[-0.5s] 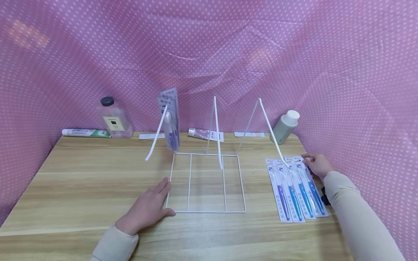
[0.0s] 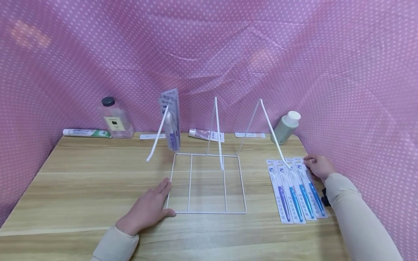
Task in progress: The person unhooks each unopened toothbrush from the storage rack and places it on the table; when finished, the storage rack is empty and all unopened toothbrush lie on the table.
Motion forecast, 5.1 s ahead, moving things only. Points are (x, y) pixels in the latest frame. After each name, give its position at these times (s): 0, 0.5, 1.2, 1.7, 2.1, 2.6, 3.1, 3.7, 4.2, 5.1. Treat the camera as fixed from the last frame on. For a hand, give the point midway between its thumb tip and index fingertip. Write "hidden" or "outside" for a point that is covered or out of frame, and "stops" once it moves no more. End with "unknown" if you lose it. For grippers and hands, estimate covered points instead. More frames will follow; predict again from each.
packaged purple toothbrush: (170, 125) (170, 125) (170, 125) (170, 125) (170, 125) (170, 125) (170, 125) (172, 127) (170, 127) (166, 158)
left hand: (171, 198) (170, 198) (171, 198) (170, 198) (170, 198) (161, 173) (139, 98) (152, 96) (156, 101) (150, 129)
right hand: (301, 161) (301, 161) (245, 159) (220, 191) (221, 195) stops

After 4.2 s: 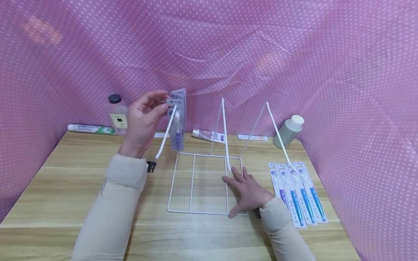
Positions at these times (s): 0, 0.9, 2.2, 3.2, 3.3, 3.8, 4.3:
packaged purple toothbrush: (176, 126) (171, 158) (157, 190) (142, 190) (141, 185) (139, 180) (143, 176)
left hand: (164, 101) (158, 128) (141, 155) (129, 151) (129, 147) (133, 142) (140, 142)

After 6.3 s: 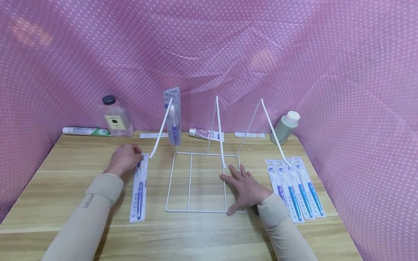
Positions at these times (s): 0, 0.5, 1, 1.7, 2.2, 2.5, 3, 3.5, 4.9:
packaged purple toothbrush: (172, 117) (172, 117) (172, 117) (172, 120) (173, 125) (172, 136) (167, 163) (157, 185) (119, 168)
left hand: (138, 154) (145, 118) (154, 90) (162, 95) (163, 100) (159, 113) (153, 140) (146, 157) (109, 132)

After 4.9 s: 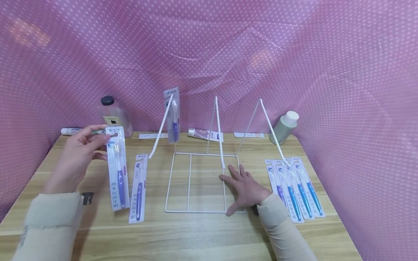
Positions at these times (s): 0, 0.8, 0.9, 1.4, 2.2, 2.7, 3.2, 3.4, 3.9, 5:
packaged purple toothbrush: (118, 169) (121, 188) (121, 189) (122, 190) stops
packaged purple toothbrush: (172, 115) (172, 115) (172, 115) (172, 115) (172, 115) (172, 115) (172, 115) (172, 115) (180, 115) (165, 160)
left hand: (108, 132) (122, 153) (122, 155) (123, 158) (123, 162) (121, 148) (147, 97) (155, 89) (163, 93) (153, 128)

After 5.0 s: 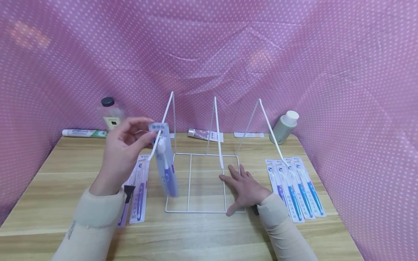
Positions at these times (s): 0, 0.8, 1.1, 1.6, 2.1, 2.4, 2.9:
packaged purple toothbrush: (165, 160) (150, 191) (136, 194) (103, 181) (101, 187) (105, 192) (109, 192)
left hand: (152, 128) (138, 157) (119, 160) (91, 139) (107, 147) (113, 155) (116, 158)

